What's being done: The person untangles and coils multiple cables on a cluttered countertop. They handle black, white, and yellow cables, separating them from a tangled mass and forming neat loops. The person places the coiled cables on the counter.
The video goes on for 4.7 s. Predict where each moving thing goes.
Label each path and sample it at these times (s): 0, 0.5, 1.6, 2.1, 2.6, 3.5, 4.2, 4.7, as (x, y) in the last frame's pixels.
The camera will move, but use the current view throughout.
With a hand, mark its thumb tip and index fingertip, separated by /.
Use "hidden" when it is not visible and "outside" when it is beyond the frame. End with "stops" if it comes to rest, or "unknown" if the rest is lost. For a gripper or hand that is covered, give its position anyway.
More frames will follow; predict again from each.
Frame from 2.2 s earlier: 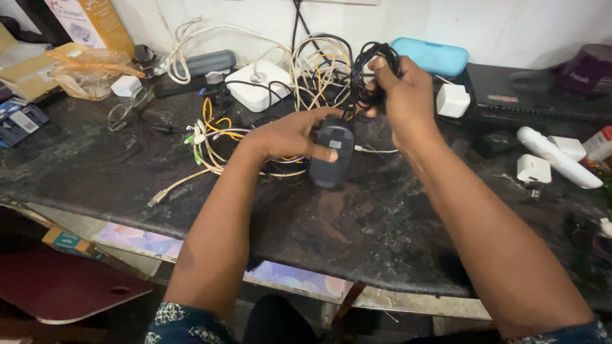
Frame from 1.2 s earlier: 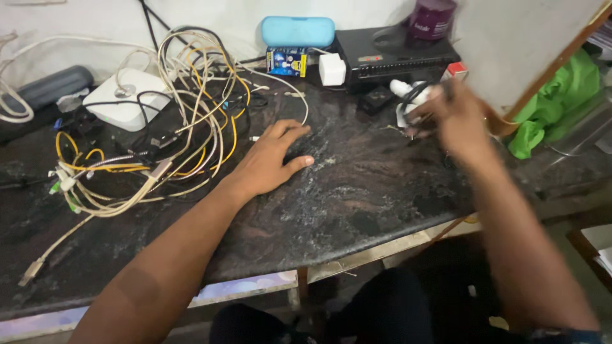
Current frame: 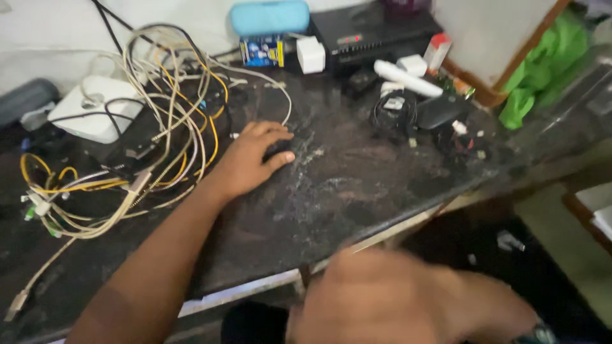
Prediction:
white charging cable: (277, 84) (277, 84) (265, 94) (254, 181) (257, 122) (347, 64) (258, 67) (320, 36)
tangle of beige and black cables: (143, 153) (143, 153) (143, 153) (136, 162) (117, 166) (121, 173) (111, 180) (117, 190)
left hand: (292, 160)/(291, 138) (290, 169)/(287, 150) (258, 154)/(253, 150) (231, 148)/(247, 137) (234, 134)/(235, 132) (127, 95)/(124, 93) (243, 124)/(239, 113) (202, 108)/(198, 106)
right hand: (352, 313)/(340, 306) outside (285, 133)/(279, 129) (286, 209)/(278, 211) (244, 140)/(259, 102) (346, 13)/(346, 32) (247, 115)/(241, 107) (340, 14)/(340, 17)

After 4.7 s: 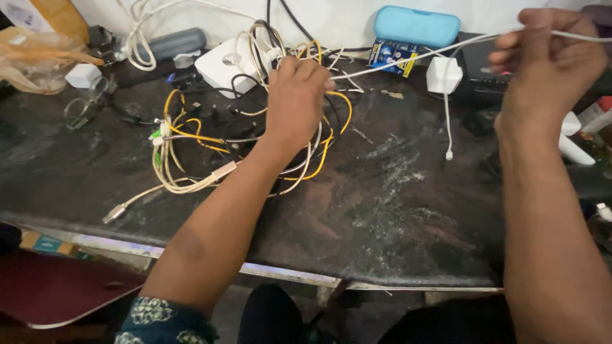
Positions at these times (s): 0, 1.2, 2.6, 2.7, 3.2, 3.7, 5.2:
white charging cable: (478, 40) (426, 140) (411, 157) (396, 126) (382, 98) (406, 101) (357, 133)
left hand: (330, 85)/(327, 82) (317, 63)/(334, 72) (242, 23)/(253, 28) (256, 30)/(259, 37) (325, 110)/(341, 103) (315, 61)/(342, 69) (288, 37)/(285, 5)
right hand: (528, 21)/(525, 24) (417, 65)/(397, 84) (417, 133)/(385, 141) (428, 86)/(399, 76) (406, 108)/(387, 80) (427, 88)/(431, 108) (376, 163)/(368, 159)

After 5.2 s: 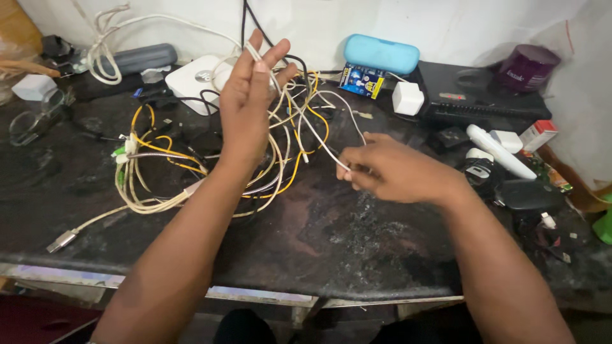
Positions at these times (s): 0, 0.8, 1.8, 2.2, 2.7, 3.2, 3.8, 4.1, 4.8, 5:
white charging cable: (330, 153) (314, 206) (324, 136) (320, 116) (266, 111) (340, 141) (298, 93) (297, 80) (330, 119) (328, 117)
left hand: (263, 64)/(260, 34) (294, 92)/(298, 79) (268, 68)/(284, 47) (261, 63)/(247, 32) (211, 61)/(223, 54) (326, 145)/(341, 143) (280, 72)/(288, 47) (305, 99)/(304, 76) (316, 100)/(322, 127) (308, 91)/(314, 119)
right hand: (348, 181)/(341, 177) (339, 227)/(329, 222) (334, 162)/(330, 155) (352, 143)/(345, 145) (340, 178)/(344, 170) (397, 89)/(402, 86) (327, 166)/(321, 157) (336, 171)/(324, 168) (379, 147)/(370, 147) (373, 111)/(366, 108)

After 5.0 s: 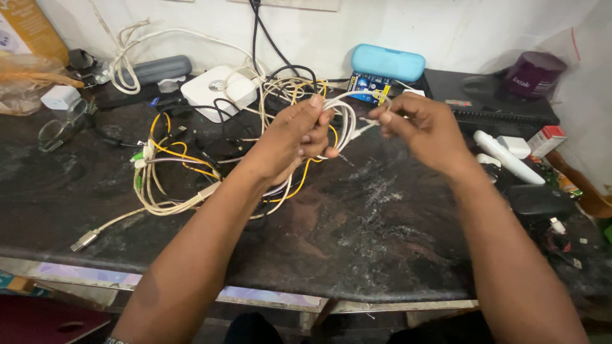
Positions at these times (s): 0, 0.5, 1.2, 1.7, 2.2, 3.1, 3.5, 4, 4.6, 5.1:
white charging cable: (338, 124) (357, 144) (319, 102) (298, 86) (335, 106) (348, 135) (352, 134) (348, 136) (350, 126) (350, 116)
left hand: (319, 99)/(324, 126) (341, 117)/(344, 145) (299, 88)/(314, 108) (259, 70)/(280, 85) (314, 97)/(329, 116) (332, 132)/(329, 127) (332, 132)/(331, 128) (338, 131)/(334, 110) (339, 121)/(347, 115) (332, 112)/(341, 117)
right hand: (382, 119)/(375, 116) (366, 136)/(353, 133) (346, 141)/(350, 135) (335, 168)/(334, 133) (340, 144)/(333, 130) (369, 131)/(368, 123) (373, 135)/(376, 128) (359, 142)/(363, 154) (361, 137)/(361, 144) (356, 148)/(361, 126)

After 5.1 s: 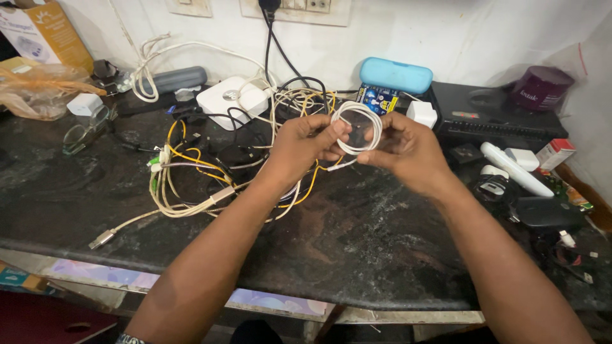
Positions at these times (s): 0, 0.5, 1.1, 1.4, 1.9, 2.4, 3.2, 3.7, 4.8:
white charging cable: (356, 128) (346, 132) (352, 124) (352, 129) (356, 129) (359, 130) (523, 159) (524, 168) (531, 176)
left hand: (339, 125)/(347, 129) (334, 125)/(339, 132) (338, 125)/(340, 122) (341, 136)/(350, 137) (346, 139)/(358, 124) (347, 138)/(360, 121) (385, 197)/(395, 176) (382, 213)/(395, 196) (306, 136)/(306, 121)
right hand: (361, 159)/(366, 138) (346, 157)/(355, 141) (357, 146)/(359, 124) (361, 147)/(357, 117) (371, 143)/(365, 114) (367, 147)/(364, 110) (531, 152)/(532, 143) (543, 167)/(557, 157) (362, 166)/(367, 158)

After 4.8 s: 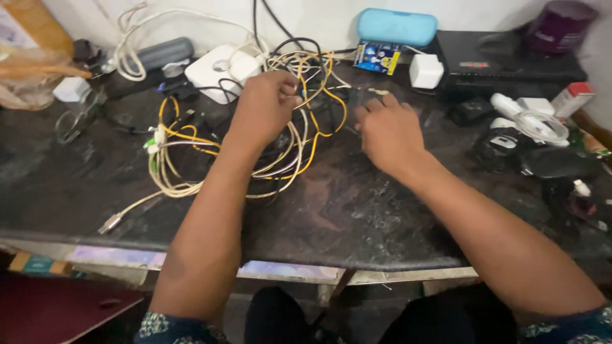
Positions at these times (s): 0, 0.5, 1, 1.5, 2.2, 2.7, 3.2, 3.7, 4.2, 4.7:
yellow cable with green connectors: (311, 158) (311, 158) (332, 117) (374, 94) (335, 123) (364, 72) (391, 53) (393, 49) (392, 85) (337, 110)
left hand: (298, 102)/(297, 85) (302, 116)/(294, 102) (331, 128)/(331, 113) (307, 156)/(305, 133) (324, 132)/(322, 132) (262, 128)/(272, 112) (326, 120)/(312, 53) (315, 110)/(309, 85) (352, 143)/(372, 138) (286, 68)/(294, 57)
right hand: (360, 130)/(364, 121) (344, 130)/(346, 125) (340, 135)/(345, 118) (429, 43)/(425, 47) (337, 136)/(336, 114) (426, 60)/(424, 57) (434, 46)/(439, 43) (444, 31)/(445, 28) (417, 59)/(415, 53) (354, 115)/(357, 108)

